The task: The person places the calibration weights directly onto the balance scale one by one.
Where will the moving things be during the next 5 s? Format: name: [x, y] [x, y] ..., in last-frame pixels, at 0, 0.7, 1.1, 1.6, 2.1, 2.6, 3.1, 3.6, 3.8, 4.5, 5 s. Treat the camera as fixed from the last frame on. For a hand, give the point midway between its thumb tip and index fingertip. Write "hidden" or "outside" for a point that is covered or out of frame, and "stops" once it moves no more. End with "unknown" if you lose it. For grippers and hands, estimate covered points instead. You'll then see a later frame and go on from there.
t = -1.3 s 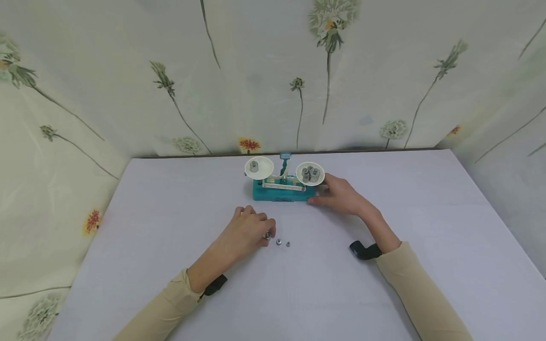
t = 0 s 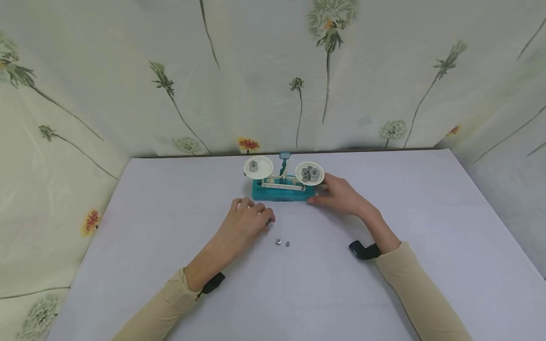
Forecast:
large silver calibration weight: [269, 224] [265, 211] [262, 200] [258, 194] [256, 188] [254, 181] [253, 176] [253, 172] stops
left hand: [280, 222] [278, 208] [275, 201] [272, 194] [270, 189] [269, 182] [268, 178] [268, 174] stops

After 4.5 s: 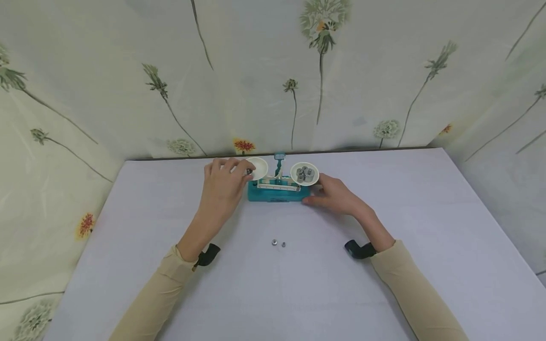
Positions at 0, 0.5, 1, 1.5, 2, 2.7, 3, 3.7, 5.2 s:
left hand: [263, 174] [264, 173] [262, 173] [263, 178] [267, 186] [278, 201] [280, 209] [286, 230] [286, 235]

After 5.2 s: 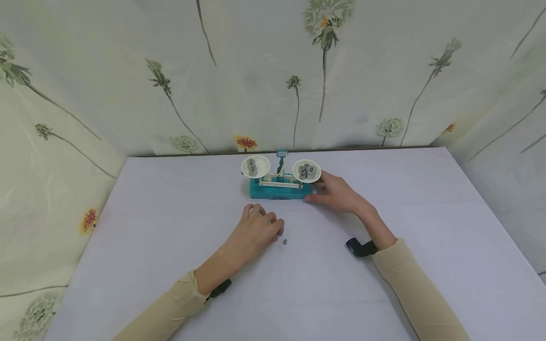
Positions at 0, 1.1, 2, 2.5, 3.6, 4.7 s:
medium silver calibration weight: [276, 238] [270, 220] [259, 189] [256, 182] [256, 168] [261, 165]
left hand: [288, 233] [281, 217] [271, 190] [270, 183] [272, 168] [275, 166]

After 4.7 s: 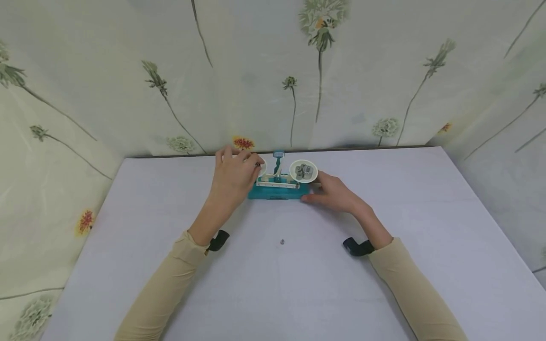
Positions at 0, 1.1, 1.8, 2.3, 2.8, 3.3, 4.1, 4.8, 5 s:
left hand: [272, 166] [268, 172] [272, 191] [277, 198] [280, 203] [284, 208] [293, 224] [296, 234] [295, 237]

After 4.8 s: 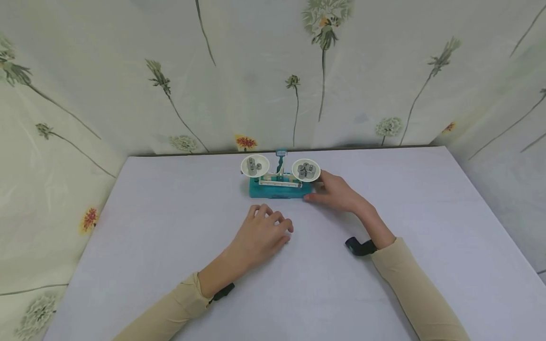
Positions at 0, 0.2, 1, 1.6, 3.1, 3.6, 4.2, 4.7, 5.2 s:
small silver calibration weight: hidden hidden [285, 242] [280, 235] [259, 185] [257, 182] [257, 180] [258, 175] [260, 171]
left hand: [299, 233] [297, 236] [295, 238] [292, 230] [273, 187] [272, 183] [272, 180] [272, 175] [272, 170]

